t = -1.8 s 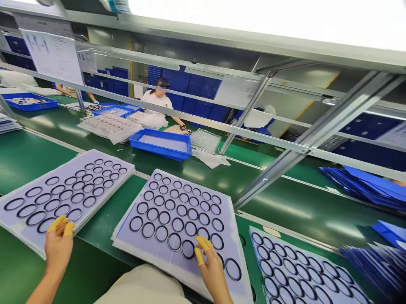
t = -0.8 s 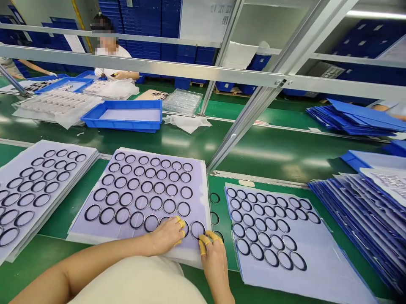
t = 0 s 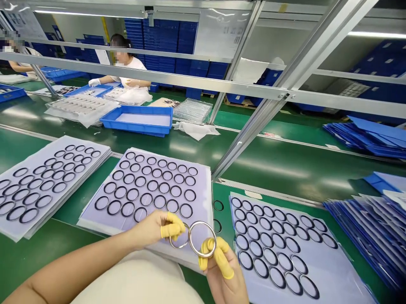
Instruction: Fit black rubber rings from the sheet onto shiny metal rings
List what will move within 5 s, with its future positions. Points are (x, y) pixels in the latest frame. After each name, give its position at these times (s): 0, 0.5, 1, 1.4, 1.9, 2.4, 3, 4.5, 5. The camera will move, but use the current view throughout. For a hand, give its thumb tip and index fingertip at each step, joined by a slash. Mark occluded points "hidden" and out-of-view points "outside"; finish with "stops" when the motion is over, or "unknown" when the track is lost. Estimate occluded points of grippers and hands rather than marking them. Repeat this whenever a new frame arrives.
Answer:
bunch of shiny metal rings: (202, 239) (201, 255) (227, 254) (212, 258) (201, 257) (204, 249) (203, 242) (193, 238) (191, 233)
shiny metal ring: (180, 235) (183, 256) (193, 246) (194, 254) (193, 255) hidden hidden hidden hidden
shiny metal ring: hidden hidden hidden hidden hidden (167, 224) (184, 231) hidden hidden
left hand: (184, 228)/(181, 234) (190, 247)/(180, 255) (185, 229)/(194, 224) (186, 234)/(193, 224) (186, 235)/(195, 225) (163, 232)/(165, 236) (171, 221)/(169, 227) (172, 223)/(168, 229) (142, 222)/(143, 224)
right hand: (216, 248)/(207, 251) (220, 269)/(206, 269) (243, 261)/(237, 271) (228, 269)/(217, 264) (216, 277)/(198, 268) (194, 259)/(186, 254) (199, 251)/(191, 248) (194, 248)/(183, 244) (197, 238)/(193, 258)

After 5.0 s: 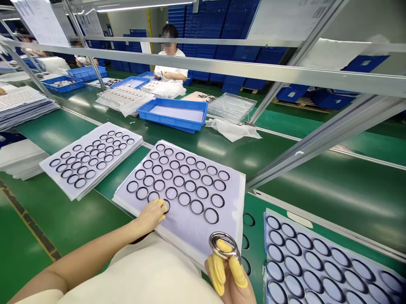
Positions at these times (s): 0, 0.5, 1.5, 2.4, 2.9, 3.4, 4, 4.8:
bunch of shiny metal rings: (224, 247) (215, 240) (209, 237) (215, 246) (225, 244) (214, 241) outside outside
shiny metal ring: (164, 205) (198, 233) hidden hidden hidden hidden hidden hidden
shiny metal ring: (153, 197) (153, 197) (164, 203) hidden hidden hidden hidden hidden
shiny metal ring: (141, 193) (141, 193) (141, 193) (141, 193) (142, 190) (159, 197) (178, 211) (199, 226)
left hand: (166, 215)/(167, 217) (190, 218)/(186, 225) (159, 203)/(158, 207) (198, 215)/(196, 209) (145, 197)/(146, 198) (155, 197)/(155, 197) (173, 216)/(170, 211) (194, 228)/(190, 228)
right hand: (232, 255)/(224, 276) (214, 248)/(204, 247) (214, 239)/(202, 241) (223, 258)/(199, 254) (227, 263)/(212, 256) (217, 250)/(196, 236) (276, 299)/(269, 295) outside

